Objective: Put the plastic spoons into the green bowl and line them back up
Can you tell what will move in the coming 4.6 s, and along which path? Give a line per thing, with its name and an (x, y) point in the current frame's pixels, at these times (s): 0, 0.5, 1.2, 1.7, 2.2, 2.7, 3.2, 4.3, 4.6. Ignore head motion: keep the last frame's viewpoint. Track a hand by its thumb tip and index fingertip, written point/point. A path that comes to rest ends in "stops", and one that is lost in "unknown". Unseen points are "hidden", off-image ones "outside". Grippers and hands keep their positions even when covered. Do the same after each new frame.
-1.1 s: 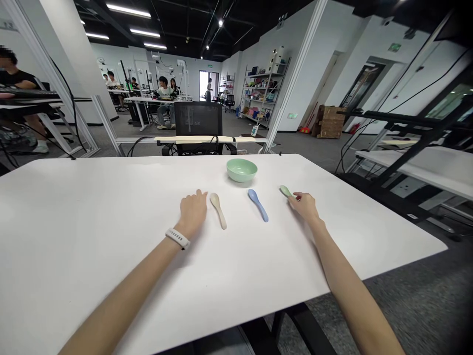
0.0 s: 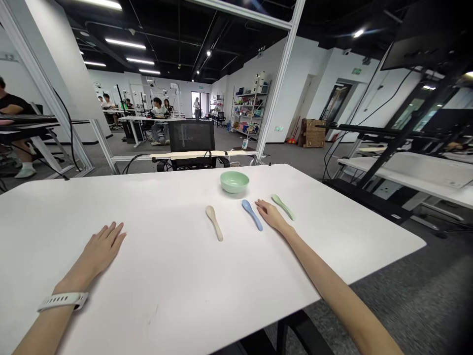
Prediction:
beige plastic spoon: (215, 223) (215, 223) (217, 216) (239, 179) (235, 184) (240, 185) (240, 185) (213, 205) (203, 220)
left hand: (121, 234)/(121, 225) (123, 234)/(121, 225) (123, 236)/(121, 225) (123, 235)/(121, 225) (123, 236)/(122, 225) (122, 235)/(121, 226) (121, 234)/(120, 226) (136, 218)/(136, 212) (149, 216)/(151, 211)
right hand: (258, 207)/(252, 205) (256, 200)/(252, 199) (221, 220)/(216, 217) (244, 180)/(241, 177) (238, 180)/(237, 178) (262, 203)/(255, 199) (262, 198)/(254, 195) (215, 212)/(212, 201) (205, 225)/(202, 218)

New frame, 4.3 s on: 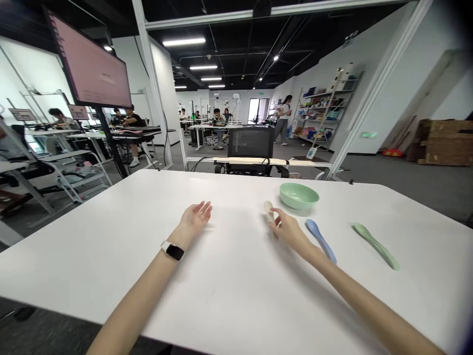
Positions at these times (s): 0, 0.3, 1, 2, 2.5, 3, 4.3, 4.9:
beige plastic spoon: (271, 214) (259, 227) (268, 225) stops
blue plastic spoon: (321, 240) (321, 240) (321, 240) (321, 240) (322, 236) (372, 237) (374, 237) (377, 238)
green plastic spoon: (375, 245) (375, 245) (375, 245) (325, 222) (308, 232) (317, 239) stops
left hand: (203, 208)/(203, 203) (212, 209)/(214, 205) (216, 200)/(220, 203) (329, 224)/(321, 232) (307, 222)/(297, 225) (320, 238)/(308, 228) (284, 222)/(284, 218) (271, 243)/(272, 229)
right hand: (272, 222)/(269, 210) (259, 233)/(256, 224) (285, 219)/(284, 215) (321, 230)/(324, 225) (324, 240)/(324, 230) (373, 244)/(371, 240) (377, 244)/(377, 243) (381, 246)/(379, 244)

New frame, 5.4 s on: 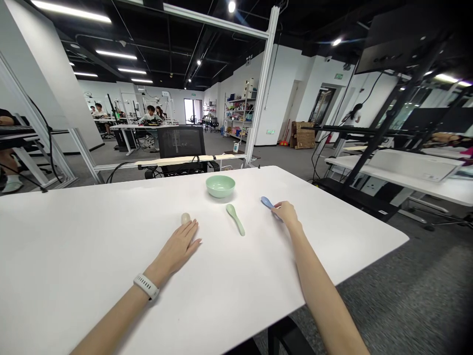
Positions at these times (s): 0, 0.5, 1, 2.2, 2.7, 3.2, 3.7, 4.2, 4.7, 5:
left hand: (200, 240)/(201, 225) (202, 241)/(201, 225) (202, 241)/(201, 224) (197, 237)/(202, 223) (197, 238)/(203, 219) (198, 237)/(203, 219) (198, 237)/(202, 221) (200, 238)/(202, 220) (124, 227)/(121, 214) (99, 243)/(99, 235)
right hand: (274, 210)/(273, 209) (274, 211)/(273, 209) (273, 210)/(273, 209) (272, 209)/(273, 208) (271, 209)/(273, 209) (272, 209)/(273, 209) (273, 210)/(273, 208) (273, 209)/(274, 207) (253, 204)/(250, 197) (245, 208)/(242, 203)

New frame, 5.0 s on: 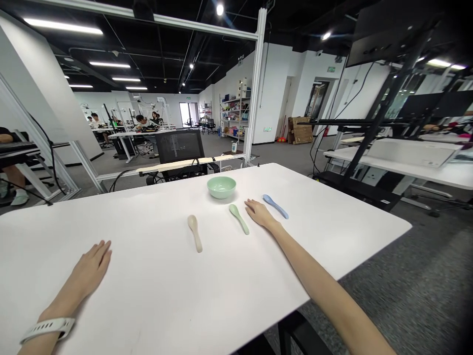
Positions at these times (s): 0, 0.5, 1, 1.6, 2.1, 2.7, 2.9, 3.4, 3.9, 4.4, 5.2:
beige plastic spoon: (195, 233) (195, 233) (195, 233) (204, 205) (222, 188) (227, 191) (227, 191) (227, 191) (224, 190) (232, 177) (246, 213)
green plastic spoon: (239, 218) (239, 218) (239, 218) (239, 218) (239, 218) (239, 218) (239, 218) (239, 218) (239, 218) (239, 218) (230, 223)
left hand: (107, 252)/(106, 245) (107, 252)/(108, 244) (108, 252)/(109, 244) (108, 254)/(111, 244) (109, 253)/(110, 244) (109, 254)/(113, 244) (109, 254)/(111, 244) (109, 254)/(112, 244) (110, 253)/(113, 244) (126, 245)/(132, 232) (240, 238)/(237, 220)
right hand: (248, 208)/(244, 202) (247, 208)/(244, 204) (213, 216)/(212, 211) (212, 210)/(208, 203) (226, 185)/(224, 182) (246, 203)/(241, 198) (247, 212)/(242, 211) (239, 188)/(235, 188) (225, 189)/(226, 188) (230, 179)/(230, 180) (247, 216)/(246, 220)

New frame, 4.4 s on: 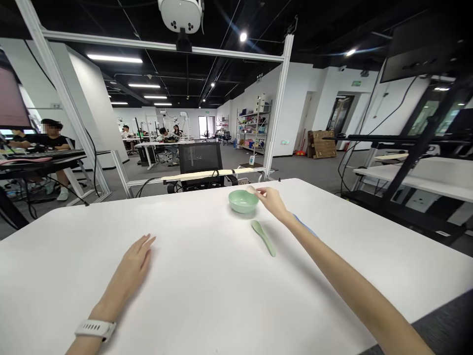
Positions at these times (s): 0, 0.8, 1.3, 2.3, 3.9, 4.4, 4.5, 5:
beige plastic spoon: (256, 191) (271, 230) (263, 233) (261, 233) (263, 237) stops
green plastic spoon: (264, 238) (255, 240) (231, 246) (227, 246) stops
left hand: (151, 251)/(156, 238) (265, 258)/(261, 238) (236, 265)/(236, 243) (234, 265)/(234, 243) (168, 245)/(168, 229) (139, 261)/(136, 248) stops
right hand: (254, 192)/(254, 193) (271, 234)/(271, 239) (263, 238)/(262, 243) (262, 237)/(261, 242) (273, 225)/(267, 219) stops

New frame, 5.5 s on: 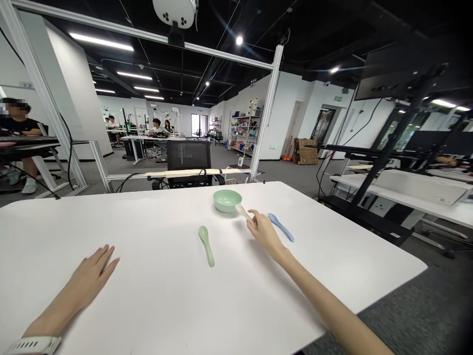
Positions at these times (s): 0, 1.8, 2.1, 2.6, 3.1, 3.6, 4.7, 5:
beige plastic spoon: (245, 215) (233, 204) (236, 203) (236, 194) (242, 238) (247, 232) stops
blue plastic spoon: (282, 227) (282, 227) (282, 227) (282, 227) (282, 227) (282, 227) (227, 232) (225, 234)
green plastic spoon: (207, 246) (207, 246) (207, 246) (207, 246) (208, 245) (207, 242) (237, 225) (235, 227)
right hand: (249, 220)/(245, 212) (248, 215)/(247, 211) (234, 202)/(236, 204) (240, 199)/(240, 199) (246, 245)/(248, 247) (259, 239)/(260, 233) (230, 242)/(231, 251) (236, 230)/(233, 245)

